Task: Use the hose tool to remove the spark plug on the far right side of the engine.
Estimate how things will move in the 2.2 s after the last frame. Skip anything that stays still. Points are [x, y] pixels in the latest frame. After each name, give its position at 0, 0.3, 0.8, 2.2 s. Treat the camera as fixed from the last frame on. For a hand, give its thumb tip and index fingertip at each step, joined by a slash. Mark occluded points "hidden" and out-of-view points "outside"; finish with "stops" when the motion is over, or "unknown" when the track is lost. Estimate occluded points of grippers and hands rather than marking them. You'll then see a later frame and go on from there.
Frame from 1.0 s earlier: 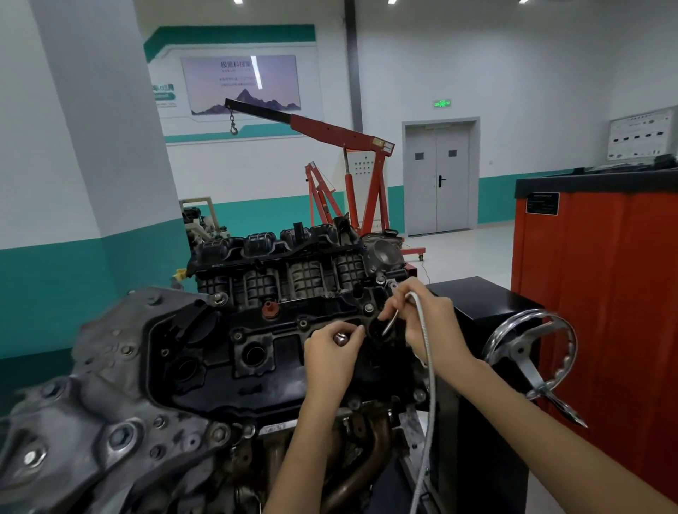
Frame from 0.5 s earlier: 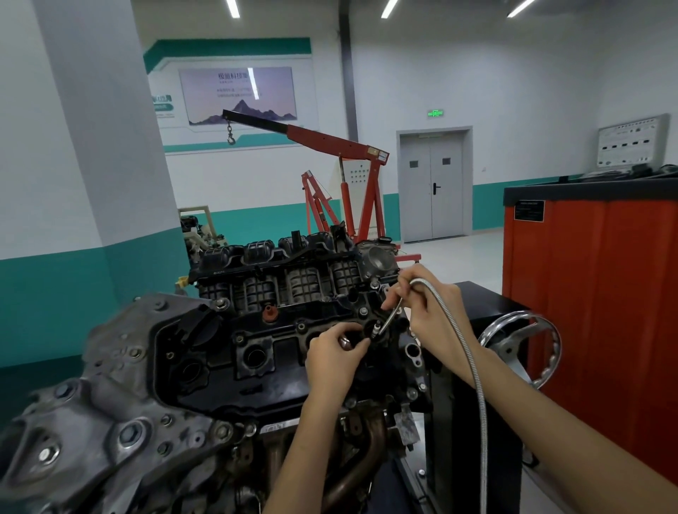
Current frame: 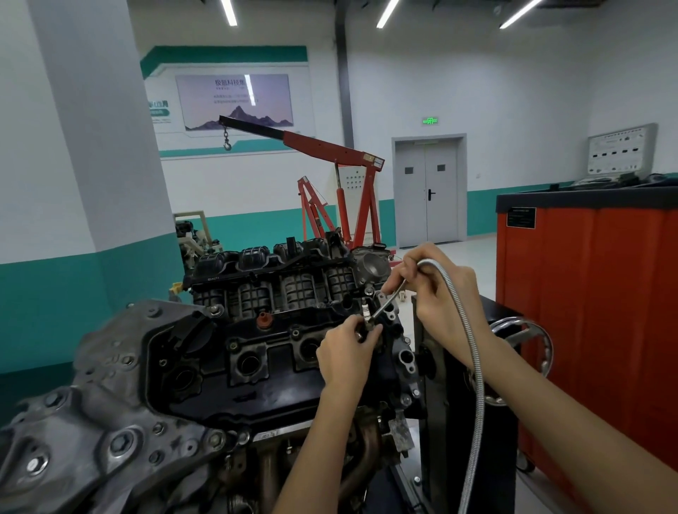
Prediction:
flexible braided metal hose tool: [474, 344] [519, 337] [304, 382] outside
spark plug with white ceramic insulator: [367, 316] [350, 313] [195, 421] outside
left hand: [378, 320]/[364, 318] [354, 315]/[356, 336] [211, 443]/[218, 484] outside
right hand: [413, 266]/[407, 272] [428, 259]/[423, 264] [264, 273]/[239, 264] outside

